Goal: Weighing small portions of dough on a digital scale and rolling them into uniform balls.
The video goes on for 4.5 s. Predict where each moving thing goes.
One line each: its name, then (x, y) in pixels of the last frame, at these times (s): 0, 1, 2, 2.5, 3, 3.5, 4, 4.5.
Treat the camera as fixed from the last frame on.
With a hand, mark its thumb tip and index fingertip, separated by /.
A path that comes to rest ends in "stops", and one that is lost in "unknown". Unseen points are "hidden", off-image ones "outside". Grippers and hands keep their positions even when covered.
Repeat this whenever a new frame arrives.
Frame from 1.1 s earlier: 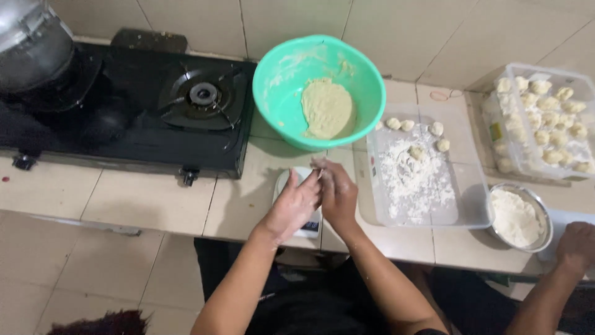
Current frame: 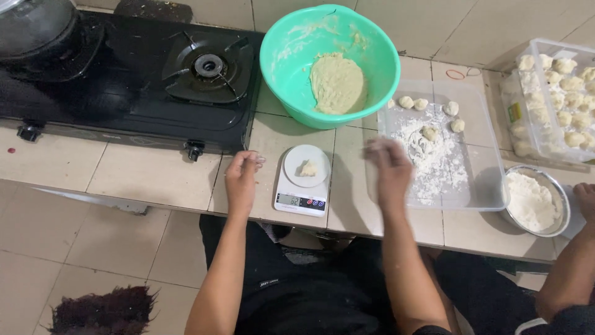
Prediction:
tiny scrap of dough: hidden hidden hidden hidden (336, 163) (385, 157) (394, 133) (403, 106)
left hand: (252, 154)/(259, 155) (257, 150)/(264, 154) (296, 172)/(298, 153) (309, 176)/(307, 144) (312, 175)/(317, 162) (247, 152)/(248, 133) (237, 151)/(247, 146) (253, 158)/(258, 156)
right hand: (373, 146)/(371, 145) (373, 163)/(369, 174) (310, 169)/(315, 164) (313, 172)/(310, 162) (339, 160)/(335, 155) (381, 166)/(382, 148) (411, 149)/(404, 180) (416, 107)/(406, 102)

